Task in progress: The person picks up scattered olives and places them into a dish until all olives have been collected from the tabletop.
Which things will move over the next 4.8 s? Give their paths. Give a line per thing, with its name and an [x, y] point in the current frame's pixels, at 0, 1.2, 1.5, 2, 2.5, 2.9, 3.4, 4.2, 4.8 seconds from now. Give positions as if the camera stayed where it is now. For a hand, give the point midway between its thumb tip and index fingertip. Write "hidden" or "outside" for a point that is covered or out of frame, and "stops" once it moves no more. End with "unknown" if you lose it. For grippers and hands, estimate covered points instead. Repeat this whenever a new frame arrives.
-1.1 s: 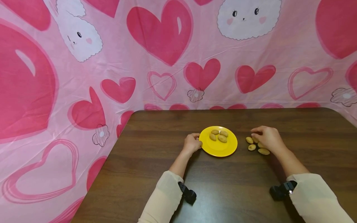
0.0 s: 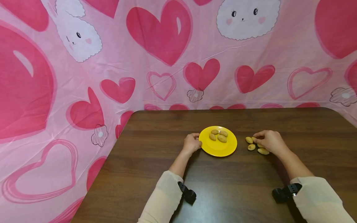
yellow-green olive: [255, 139] [249, 135] [245, 134] [240, 133] [234, 133] [229, 133] [222, 133] [218, 133] [217, 133]
right hand: [256, 139] [251, 134] [246, 133] [241, 133] [235, 133] [230, 133] [223, 134] [219, 133] [218, 133]

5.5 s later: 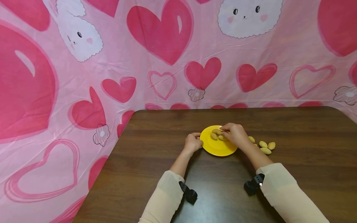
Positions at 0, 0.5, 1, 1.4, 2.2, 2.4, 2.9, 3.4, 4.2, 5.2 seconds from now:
yellow-green olive: [252, 139] [252, 139] [252, 139] [252, 139] [252, 139] [249, 139] [250, 139] [247, 137] [238, 136] [225, 137]
right hand: [222, 132] [227, 132] [234, 132] [240, 133] [250, 136] [250, 137] [250, 139] [249, 137] [239, 135] [226, 137]

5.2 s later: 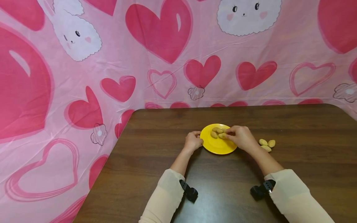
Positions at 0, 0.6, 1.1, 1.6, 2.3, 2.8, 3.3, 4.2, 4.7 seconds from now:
yellow-green olive: [225, 135] [215, 137] [211, 140] stops
right hand: [226, 135] [216, 138] [211, 140] [211, 140] [214, 140] [223, 140] [235, 141] [258, 143] [269, 142]

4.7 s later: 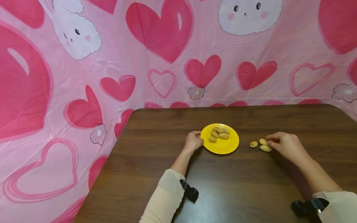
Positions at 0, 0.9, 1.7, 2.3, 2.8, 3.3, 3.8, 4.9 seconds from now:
yellow-green olive: hidden [272, 143] [271, 143] [271, 142] [269, 139] [263, 135] [248, 135] [228, 138]
right hand: [270, 142] [274, 144] [279, 140] [274, 144] [272, 140] [266, 137] [250, 137] [231, 138]

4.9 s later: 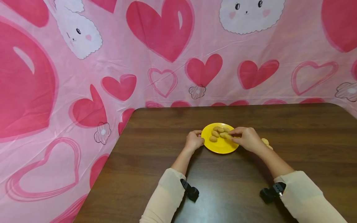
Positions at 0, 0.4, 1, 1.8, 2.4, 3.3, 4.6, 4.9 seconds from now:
yellow-green olive: [265, 141] [265, 141] [265, 141] [265, 141] [265, 141] [264, 142] [261, 137] [256, 137]
right hand: [231, 137] [226, 141] [225, 142] [236, 135] [255, 130] [267, 140] [264, 138] [259, 137]

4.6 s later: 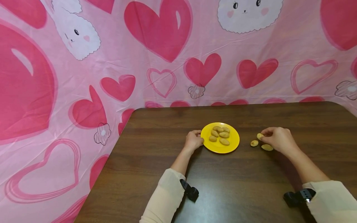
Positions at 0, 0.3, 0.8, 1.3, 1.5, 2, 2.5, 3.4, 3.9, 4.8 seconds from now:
yellow-green olive: [261, 136] [255, 136] [248, 136] [240, 137] [238, 138] [233, 139] [231, 139] stops
right hand: [263, 137] [258, 136] [250, 137] [242, 137] [240, 138] [234, 140] [232, 140] [234, 139] [241, 139] [260, 141]

